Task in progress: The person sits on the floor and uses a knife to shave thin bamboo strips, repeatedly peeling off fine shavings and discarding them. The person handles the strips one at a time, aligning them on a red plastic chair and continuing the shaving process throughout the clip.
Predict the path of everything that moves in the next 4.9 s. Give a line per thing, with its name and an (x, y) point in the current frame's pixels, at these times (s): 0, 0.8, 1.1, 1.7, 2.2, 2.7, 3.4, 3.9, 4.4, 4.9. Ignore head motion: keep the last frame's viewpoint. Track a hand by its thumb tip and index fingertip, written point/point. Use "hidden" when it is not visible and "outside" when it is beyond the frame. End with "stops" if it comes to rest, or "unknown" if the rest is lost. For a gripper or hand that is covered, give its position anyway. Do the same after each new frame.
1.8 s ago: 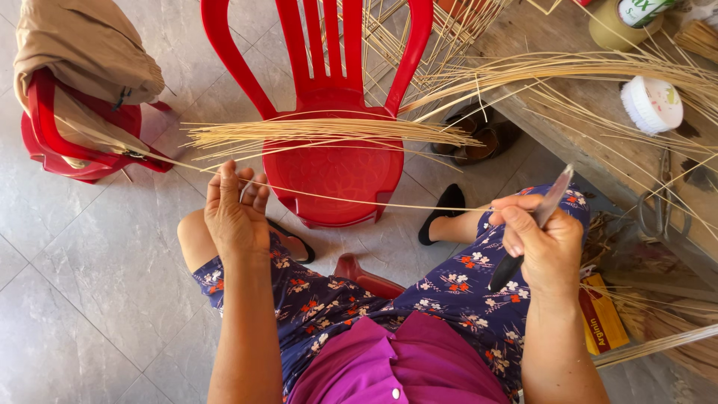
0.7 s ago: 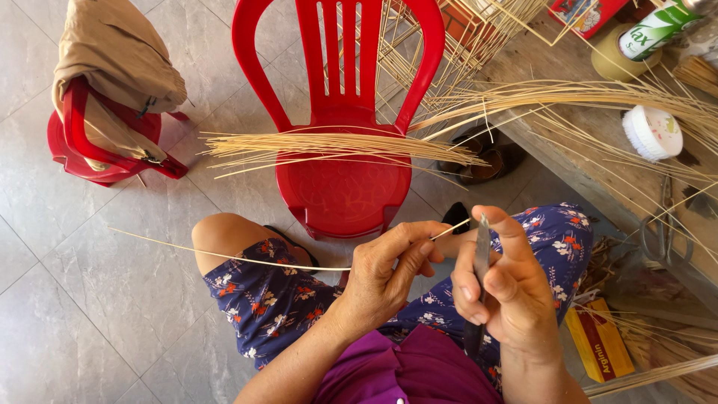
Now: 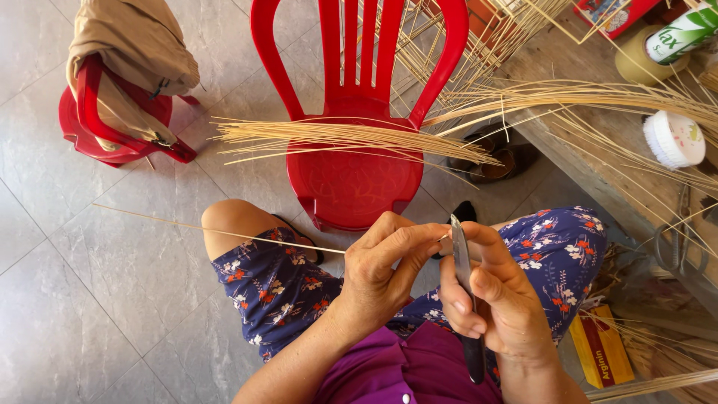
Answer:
knife with black handle: (468, 297) (458, 299) (451, 293) (449, 287) (448, 282) (421, 289) (439, 254) (470, 248) (478, 258) (467, 254)
thin bamboo strip: (275, 241) (261, 233) (258, 234) (260, 236) (255, 230) (298, 235) (389, 204) (471, 185) (497, 174) (445, 190)
left hand: (437, 245)/(442, 224) (428, 242)/(434, 226) (424, 239)/(431, 221) (429, 235)/(427, 218) (413, 239)/(406, 195) (437, 157)/(422, 154) outside/(459, 5) (430, 151)/(429, 112) (445, 212)/(442, 206) (431, 203)/(435, 212)
right hand: (486, 272)/(461, 226) (475, 273)/(449, 230) (463, 269)/(443, 229) (459, 260)/(443, 223) (448, 247)/(429, 214) (390, 240)/(380, 220) (420, 210)/(406, 197) (474, 205)/(455, 193) (476, 215)/(458, 202) (458, 224)/(440, 201)

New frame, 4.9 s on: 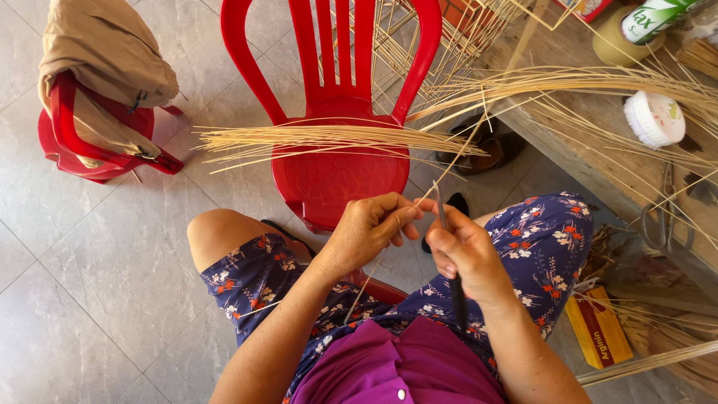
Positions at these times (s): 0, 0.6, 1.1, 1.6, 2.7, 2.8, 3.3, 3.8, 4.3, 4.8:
knife with black handle: (451, 258) (477, 241) (489, 256) hidden (460, 274) (459, 273) (476, 255) (452, 272) (452, 268) (481, 250)
thin bamboo strip: (426, 195) (448, 218) (400, 141) (455, 192) (481, 211) (481, 209) (449, 238) (471, 215) (451, 229) (441, 243)
curled bamboo shaving: hidden hidden hidden hidden hidden hidden hidden (450, 230) (447, 236) (495, 220)
left hand: (413, 209)/(418, 217) (408, 226)/(405, 228) (388, 182)/(398, 177) (413, 226)/(422, 230) (399, 275)/(403, 264) (398, 276)/(402, 266) (387, 287)/(392, 273) (418, 271)/(422, 261) (398, 279)/(408, 263) (390, 290)/(399, 273)
right hand: (441, 229)/(422, 206) (456, 218)/(456, 226) (473, 234)/(471, 239) unknown

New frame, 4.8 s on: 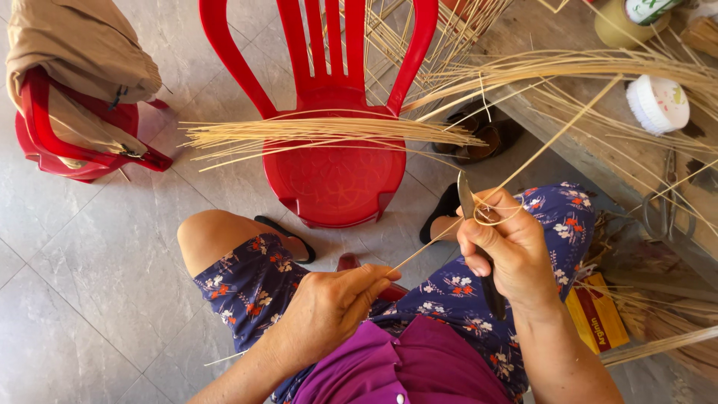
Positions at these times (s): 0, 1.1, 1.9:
knife with black handle: (479, 244) (517, 226) (544, 242)
thin bamboo strip: (438, 238) (415, 254) (396, 233)
curled bamboo shaving: (494, 213) (517, 222) (561, 141)
left hand: (387, 288)/(396, 270) (369, 290)/(375, 274) (358, 270)/(368, 266)
right hand: (471, 220)/(466, 212) (511, 197)/(504, 192) (564, 186)/(542, 170)

